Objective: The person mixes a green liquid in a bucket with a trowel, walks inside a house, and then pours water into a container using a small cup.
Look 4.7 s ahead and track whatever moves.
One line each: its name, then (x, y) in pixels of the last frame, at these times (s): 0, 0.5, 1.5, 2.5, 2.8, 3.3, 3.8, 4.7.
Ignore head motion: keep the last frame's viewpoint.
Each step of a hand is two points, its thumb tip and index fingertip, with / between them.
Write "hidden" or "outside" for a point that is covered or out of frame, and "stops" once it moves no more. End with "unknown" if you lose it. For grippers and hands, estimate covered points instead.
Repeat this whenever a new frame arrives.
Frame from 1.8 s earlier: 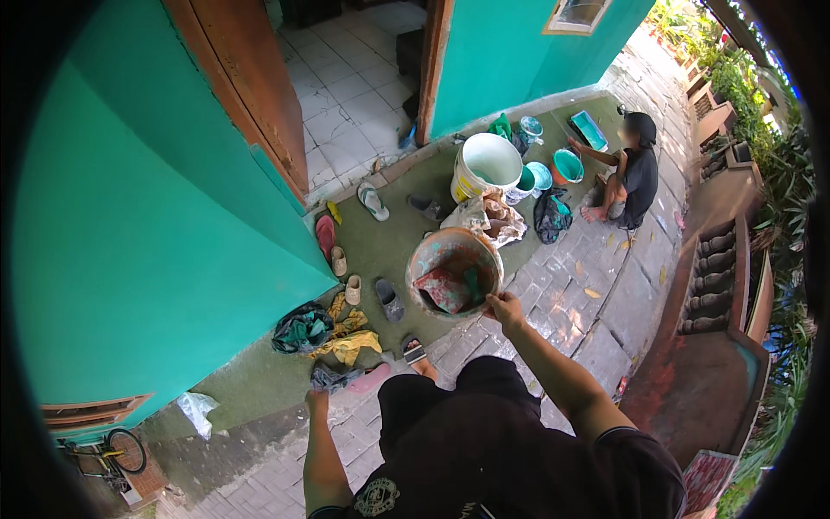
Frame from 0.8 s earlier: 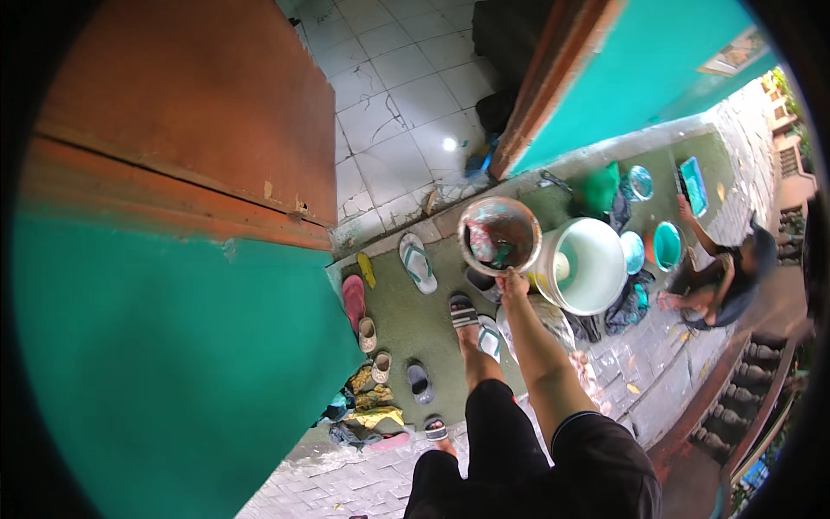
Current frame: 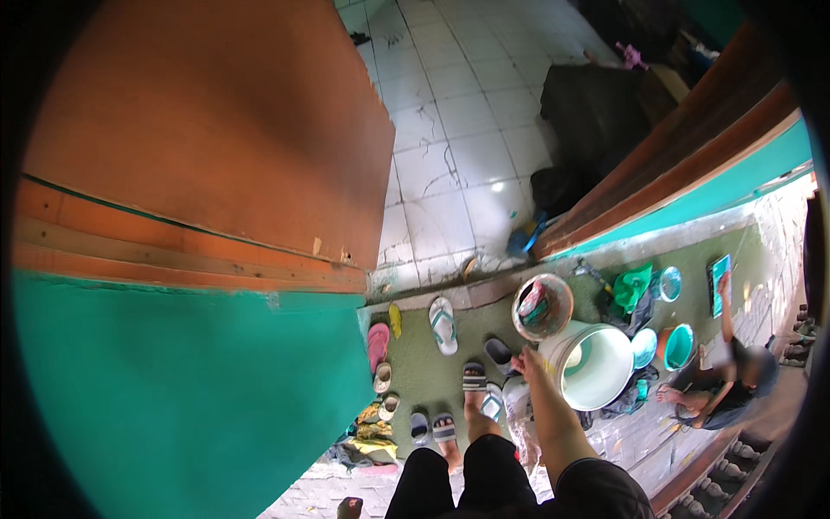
left hand: (363, 496)/(357, 494) (289, 350)/(332, 330) (363, 68)/(393, 79) (418, 83)/(412, 92) (409, 51)/(403, 58) (392, 58)/(387, 55) (381, 18)/(376, 25) outside
right hand: (522, 344)/(523, 347) (575, 284)/(526, 285) (464, 87)/(482, 49) (590, 164)/(593, 169) (583, 102)/(586, 107) (543, 48)/(547, 52) outside outside

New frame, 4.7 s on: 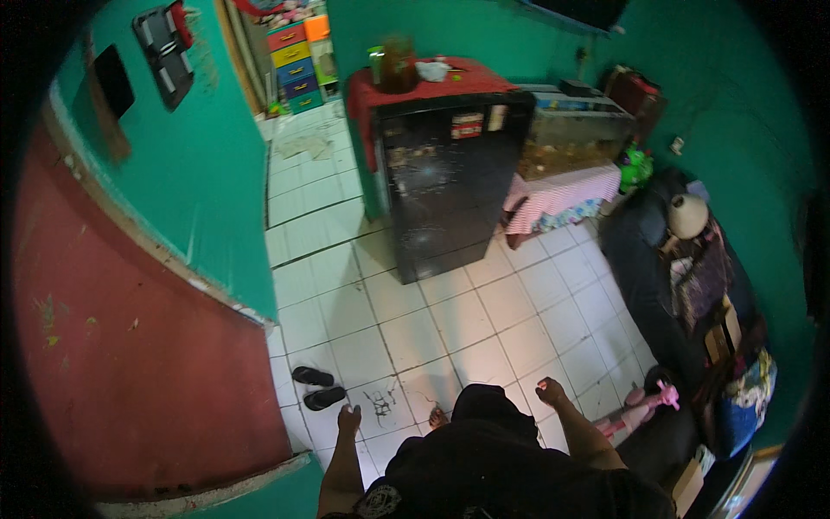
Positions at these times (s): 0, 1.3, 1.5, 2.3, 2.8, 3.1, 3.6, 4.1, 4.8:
left hand: (359, 404)/(347, 402) (266, 272)/(265, 280) (259, 212)/(259, 218) (279, 149)/(276, 153) (349, 95)/(346, 99) (381, 90)/(379, 92) (426, 84)/(425, 85) (489, 81)/(485, 82) (531, 82)/(527, 83)
right hand: (533, 389)/(538, 385) (303, 155)/(302, 138) (318, 146)/(324, 131) (373, 120)/(382, 124) (407, 114)/(413, 121) (419, 130)/(422, 138) (489, 104)/(493, 111) (526, 120)/(530, 125) (586, 112)/(586, 116)

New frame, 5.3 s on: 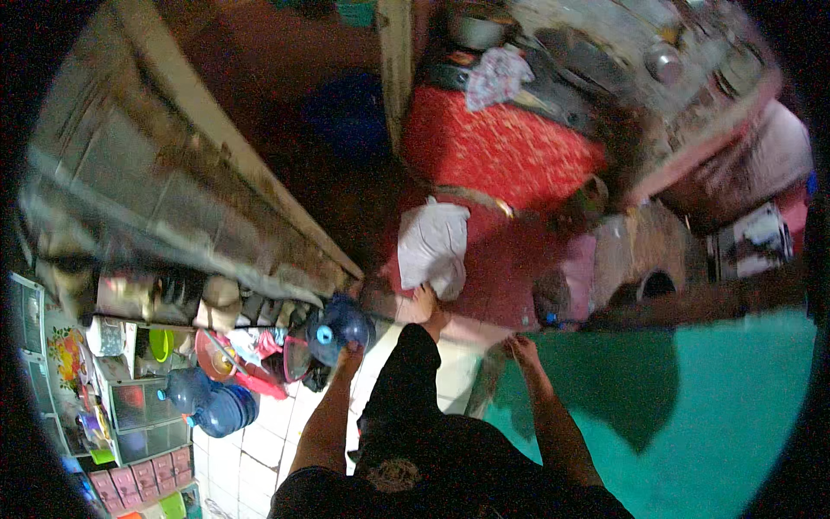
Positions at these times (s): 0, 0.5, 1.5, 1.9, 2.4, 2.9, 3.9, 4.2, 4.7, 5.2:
green plastic water dipper: hidden (327, 102) (362, 36) (376, 39) (352, 17) (313, 7) (284, 42) (280, 33) (283, 56) (309, 38)
left hand: (353, 352)/(352, 349) (358, 235)/(355, 233) (321, 144)/(320, 151) (334, 107)/(323, 104) (324, 84)/(331, 86) (307, 46)/(315, 48) (312, 69)/(289, 80) (304, 56)/(287, 67) (292, 77)/(303, 86) (322, 71)/(320, 81)
right hand: (503, 335)/(502, 336) (426, 188)/(426, 192) (387, 46)/(393, 45) (401, 45)/(407, 42) (379, 28)/(382, 29) (336, 21)/(342, 21) (326, 62)/(317, 72) (323, 57)/(314, 69) (321, 63)/(313, 73) (329, 53)/(332, 65)

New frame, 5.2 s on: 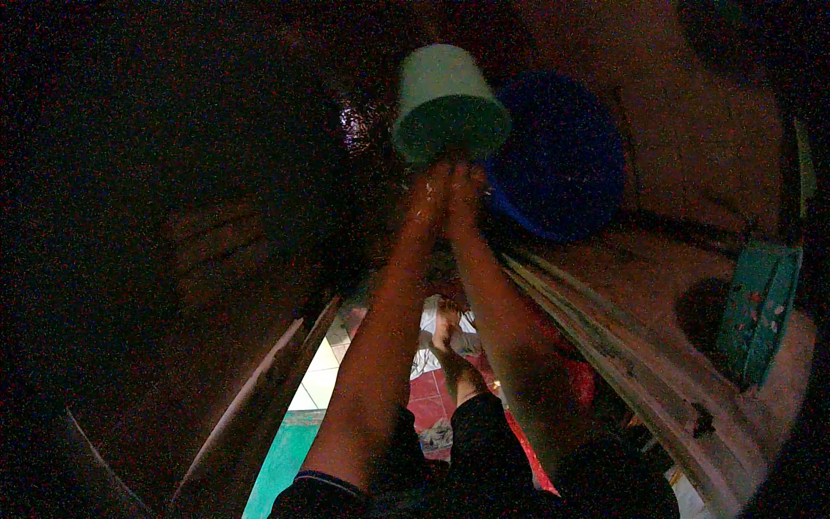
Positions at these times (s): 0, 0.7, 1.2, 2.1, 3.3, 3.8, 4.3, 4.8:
green plastic water dipper: (449, 106) (583, 245) hidden hidden hidden hidden hidden hidden
left hand: (442, 174)/(433, 172) (455, 241)/(453, 235) (472, 268)/(479, 268) (341, 434)/(337, 430) (317, 430)/(323, 430) (240, 428)/(245, 425) (196, 411)/(200, 408) (146, 369)/(151, 366)
right hand: (468, 153)/(463, 162) (536, 219)/(545, 204) (451, 301)/(446, 277) (452, 389)/(431, 380) (281, 394)/(290, 385) (207, 382)/(214, 374) (158, 347)/(164, 339) (124, 322)/(130, 314)

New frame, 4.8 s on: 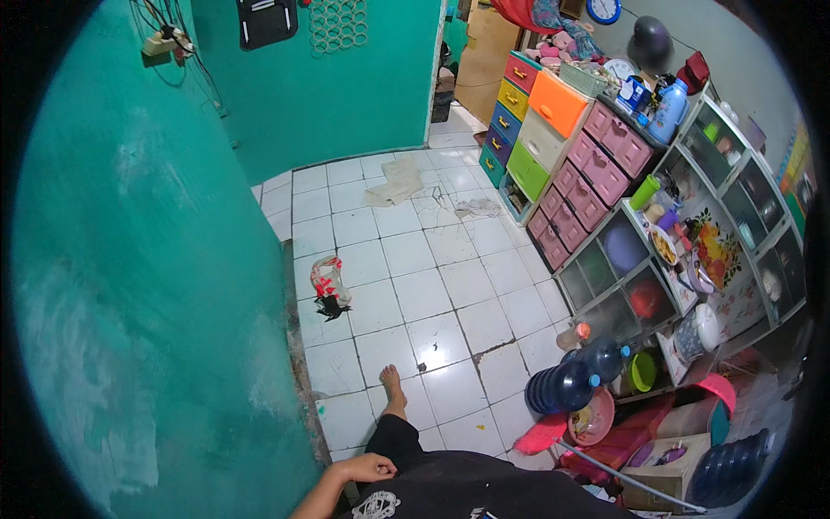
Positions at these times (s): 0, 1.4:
left hand: (393, 476)/(394, 473) (350, 205)/(352, 217)
right hand: (500, 454)/(503, 450) (473, 176)/(470, 185)

